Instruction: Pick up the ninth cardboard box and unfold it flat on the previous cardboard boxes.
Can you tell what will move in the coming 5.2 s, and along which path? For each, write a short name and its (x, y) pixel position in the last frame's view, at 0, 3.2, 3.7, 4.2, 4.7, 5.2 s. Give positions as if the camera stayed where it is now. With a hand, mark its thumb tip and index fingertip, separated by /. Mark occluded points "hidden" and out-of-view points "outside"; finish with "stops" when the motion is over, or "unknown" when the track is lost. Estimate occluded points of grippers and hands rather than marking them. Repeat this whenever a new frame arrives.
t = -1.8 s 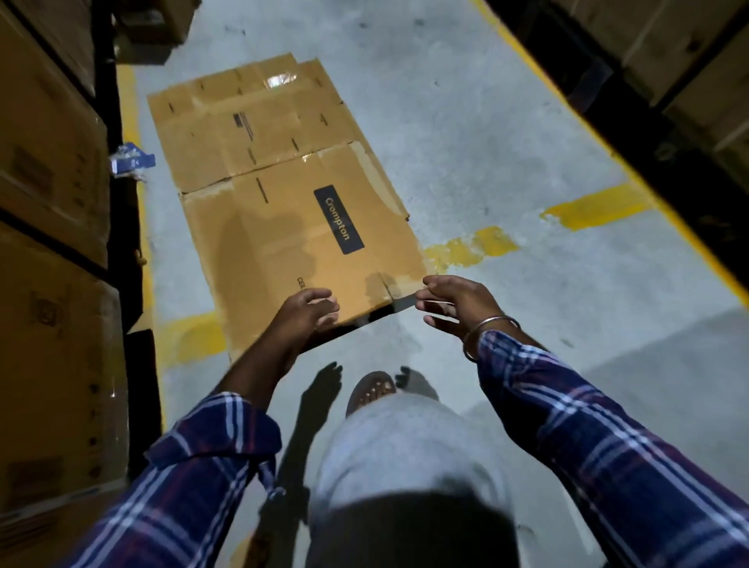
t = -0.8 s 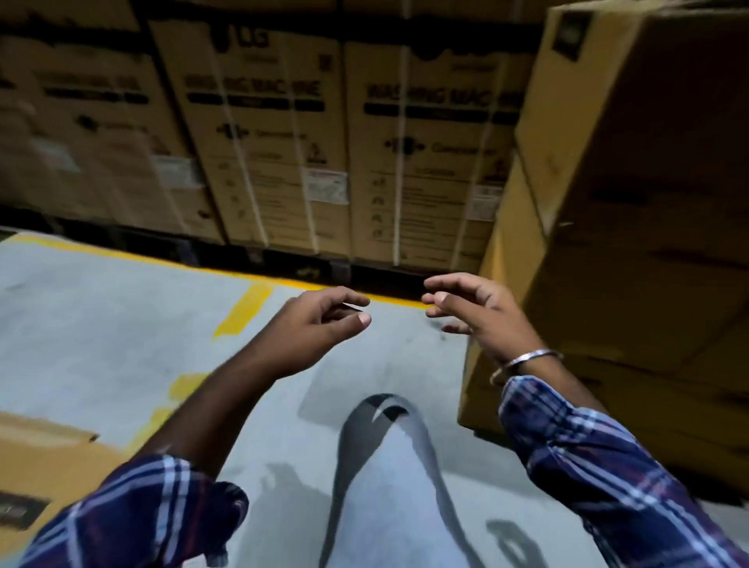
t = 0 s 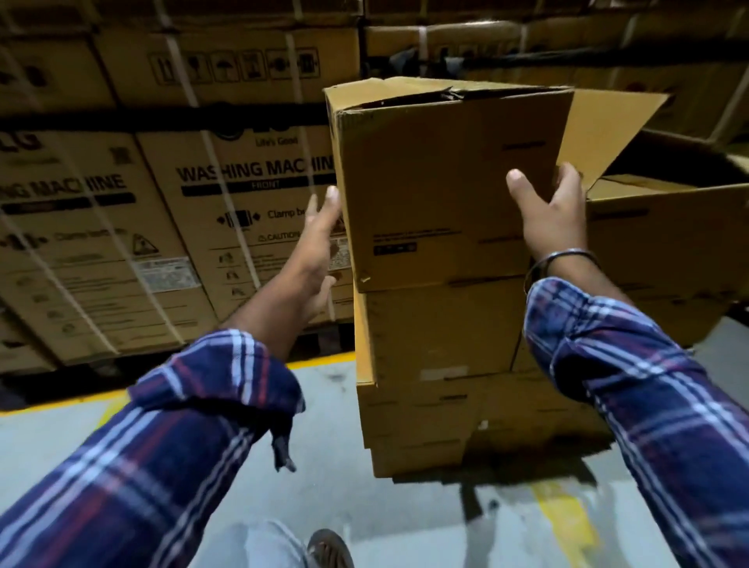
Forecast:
brown Crompton cardboard box: (451, 182) outside (59, 528) (95, 527) (31, 566) (72, 548)
right hand: (516, 171)/(562, 161) outside outside outside outside outside/(138, 538)

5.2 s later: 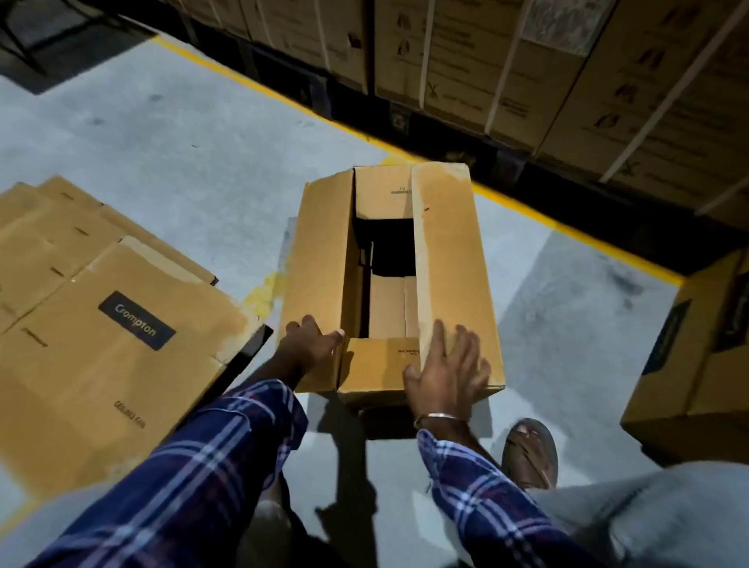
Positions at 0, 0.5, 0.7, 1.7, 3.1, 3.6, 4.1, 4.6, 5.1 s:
brown Crompton cardboard box: (396, 287) (414, 292) (411, 301) (404, 301) (394, 323) (397, 301) (407, 329) (410, 367) (407, 354)
left hand: (340, 329)/(313, 332) (346, 357)/(345, 361) (350, 367)/(344, 374) (416, 338)/(400, 304) (389, 333)/(375, 287) (389, 331)/(376, 273) (404, 344)/(391, 290) (388, 326)/(374, 283) (382, 299)/(372, 285)
right hand: (409, 366)/(442, 321) (402, 375)/(476, 328) (407, 387)/(476, 339) (486, 354)/(505, 368) (433, 442)/(423, 405) (422, 412)/(418, 402) (419, 448)/(408, 441) (395, 403)/(400, 397) (412, 278)/(411, 271)

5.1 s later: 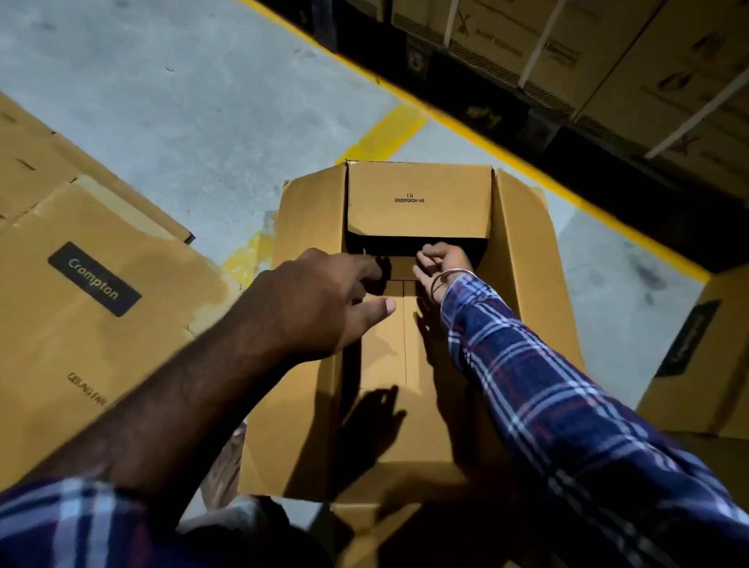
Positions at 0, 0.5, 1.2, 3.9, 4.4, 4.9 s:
brown Crompton cardboard box: (412, 345) (417, 311) (417, 325) (468, 236) (494, 306) (497, 293)
left hand: (404, 299)/(387, 274) (406, 286)/(395, 263) (380, 298)/(367, 270) (392, 296)/(291, 201) (552, 393)/(538, 311) (475, 388)/(438, 329)
right hand: (425, 257)/(426, 248) (419, 174)/(427, 137) (412, 216)/(416, 181) (622, 291)/(559, 288) unknown

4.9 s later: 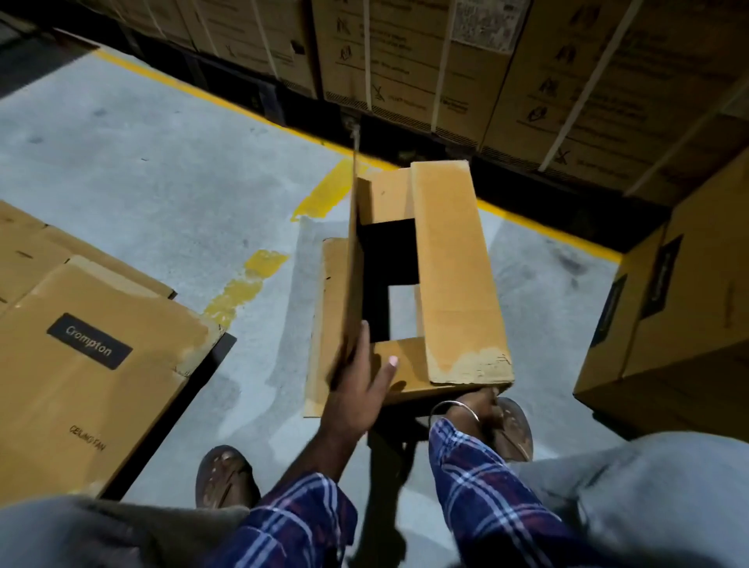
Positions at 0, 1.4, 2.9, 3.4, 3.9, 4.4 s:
brown Crompton cardboard box: (412, 287) (356, 311) (357, 297) (346, 310) (358, 313) (359, 307)
left hand: (395, 356)/(364, 318) (313, 382)/(306, 378) (323, 324)/(322, 286) (305, 328)/(302, 291) (331, 338)/(325, 299) (336, 337)/(331, 302)
right hand: (489, 388)/(480, 399) (376, 383)/(421, 331) (360, 333)/(375, 334) (368, 422)/(372, 392) (380, 432)/(380, 402) (380, 424)/(376, 411)

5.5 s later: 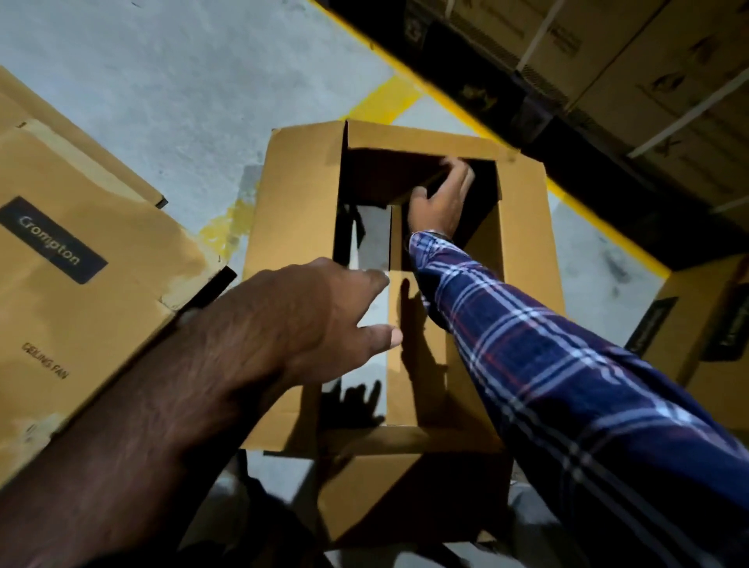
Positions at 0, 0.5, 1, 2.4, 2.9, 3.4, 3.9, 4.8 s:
brown Crompton cardboard box: (404, 316) (409, 298) (414, 298) (489, 380) outside (702, 320) (592, 286) (577, 280)
left hand: (404, 325)/(388, 275) (393, 343)/(373, 284) (392, 348)/(378, 293) (274, 259)/(262, 307) (472, 341)/(456, 398) (388, 249)/(389, 247) (408, 259)/(394, 240) (322, 195)/(314, 200)
right hand: (422, 196)/(442, 165) (422, 154)/(430, 130) (410, 150)/(427, 126) (416, 336)/(422, 326) (661, 285)/(643, 254) (673, 372)/(633, 304) (700, 363)/(684, 324) (589, 295)/(609, 290)

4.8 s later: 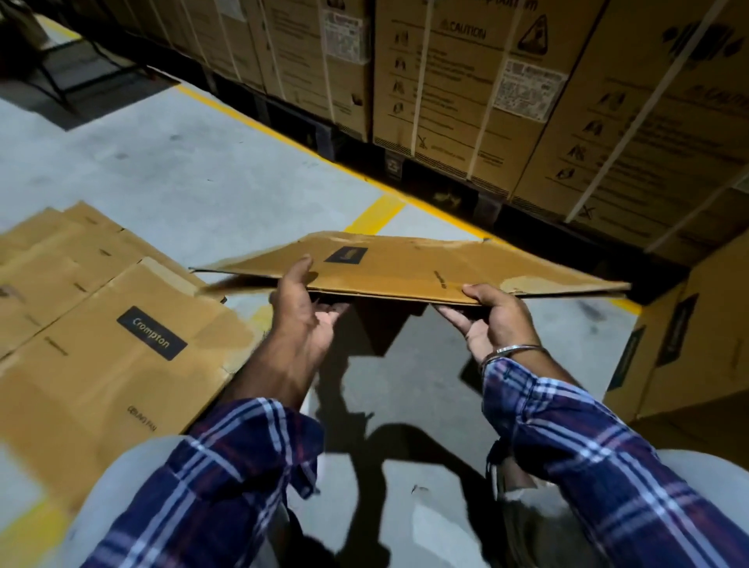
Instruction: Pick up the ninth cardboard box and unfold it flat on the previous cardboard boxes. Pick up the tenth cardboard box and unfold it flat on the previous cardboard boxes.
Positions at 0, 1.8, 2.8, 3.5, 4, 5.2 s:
brown Crompton cardboard box: (398, 267) (87, 381) outside hidden hidden hidden
left hand: (321, 262)/(320, 267) (114, 457)/(125, 451) (180, 327)/(207, 292) outside outside outside
right hand: (460, 293)/(464, 287) (192, 397)/(190, 395) (369, 290)/(352, 280) outside outside outside

